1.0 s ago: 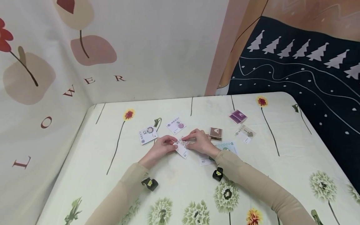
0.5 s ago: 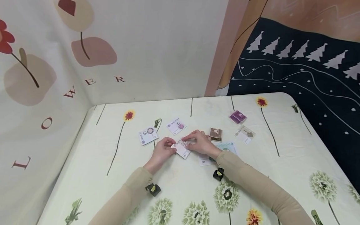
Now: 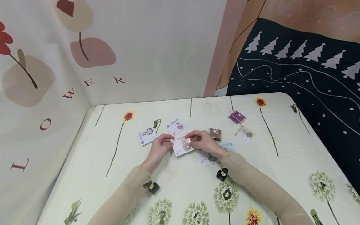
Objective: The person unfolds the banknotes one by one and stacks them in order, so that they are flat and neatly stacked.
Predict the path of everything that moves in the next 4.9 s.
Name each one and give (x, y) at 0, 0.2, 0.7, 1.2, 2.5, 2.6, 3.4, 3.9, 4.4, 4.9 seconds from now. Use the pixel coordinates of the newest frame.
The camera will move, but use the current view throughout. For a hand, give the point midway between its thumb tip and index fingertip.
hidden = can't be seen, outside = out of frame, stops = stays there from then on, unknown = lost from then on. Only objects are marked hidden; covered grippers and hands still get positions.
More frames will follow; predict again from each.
pink 20 banknote: (183, 146) (182, 145) (181, 141) (181, 141) (182, 141) (184, 141) (189, 139) (196, 140) (202, 139) (207, 140)
left hand: (168, 142) (168, 141) (169, 140) (173, 141) (170, 142) (169, 142) (168, 140) (173, 141) (177, 140) (182, 142)
right hand: (182, 141) (182, 140) (183, 137) (181, 137) (182, 137) (184, 136) (196, 134) (204, 133) (211, 133) (216, 134)

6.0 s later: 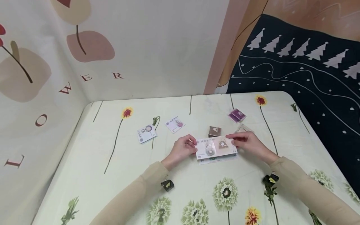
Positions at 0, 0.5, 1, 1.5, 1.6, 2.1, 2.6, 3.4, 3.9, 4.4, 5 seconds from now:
pink 20 banknote: (216, 148) (217, 150) (218, 150) (218, 151) (218, 151) (218, 152) (224, 151) stops
left hand: (191, 148) (194, 151) (196, 152) (196, 152) (196, 152) (194, 152) (183, 149) (163, 145) (147, 139) (139, 136) (131, 133)
right hand: (225, 140) (226, 144) (226, 144) (227, 145) (227, 145) (226, 142) (218, 142) (202, 141) (199, 136) (187, 126) (164, 132)

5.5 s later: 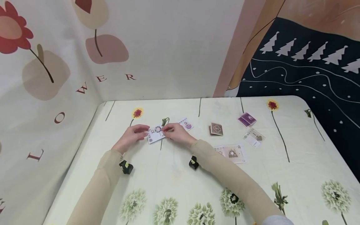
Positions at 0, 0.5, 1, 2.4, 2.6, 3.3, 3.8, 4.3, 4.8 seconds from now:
blue 10 banknote: (156, 134) (156, 137) (157, 139) (170, 143) (172, 142) (180, 130) (178, 130) (179, 131) (182, 131)
left hand: (142, 131) (145, 133) (148, 134) (160, 133) (162, 131) (166, 131) (163, 126) (167, 127) (168, 125)
right hand: (157, 133) (156, 134) (156, 135) (168, 135) (170, 133) (182, 126) (181, 131) (180, 133) (187, 128)

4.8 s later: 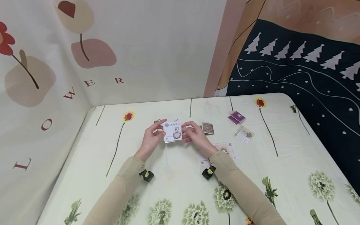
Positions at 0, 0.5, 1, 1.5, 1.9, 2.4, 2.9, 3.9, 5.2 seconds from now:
blue 10 banknote: (173, 132) (175, 134) (175, 134) (181, 137) (185, 136) (189, 136) (194, 136) (203, 136) (216, 146)
left hand: (160, 127) (165, 129) (167, 132) (164, 132) (163, 131) (167, 132) (172, 134) (181, 136) (194, 145)
right hand: (178, 129) (176, 128) (178, 131) (183, 129) (186, 128) (196, 131) (202, 130) (214, 132) (225, 141)

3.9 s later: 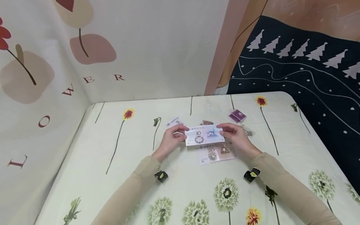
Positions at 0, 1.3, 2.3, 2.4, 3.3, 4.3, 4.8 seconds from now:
blue 10 banknote: (204, 135) (215, 144) (217, 150) (217, 151) (217, 152) (212, 154) (212, 154)
left hand: (182, 135) (194, 144) (197, 152) (197, 152) (196, 152) (182, 141) (166, 132)
right hand: (215, 130) (226, 139) (227, 147) (227, 147) (226, 148) (208, 140) (196, 127)

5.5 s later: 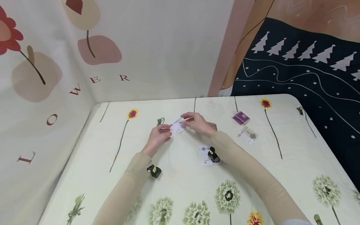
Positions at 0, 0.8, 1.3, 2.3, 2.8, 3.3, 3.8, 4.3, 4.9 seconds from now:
purple 5 banknote: (178, 126) (178, 127) (178, 127) (180, 129) (181, 129) (182, 128) (182, 129) (188, 131) (193, 130)
left hand: (166, 131) (167, 129) (166, 128) (169, 126) (170, 127) (173, 128) (172, 129) (168, 129) (172, 131)
right hand: (178, 120) (176, 124) (178, 125) (178, 124) (180, 122) (180, 122) (182, 124) (191, 124) (201, 128)

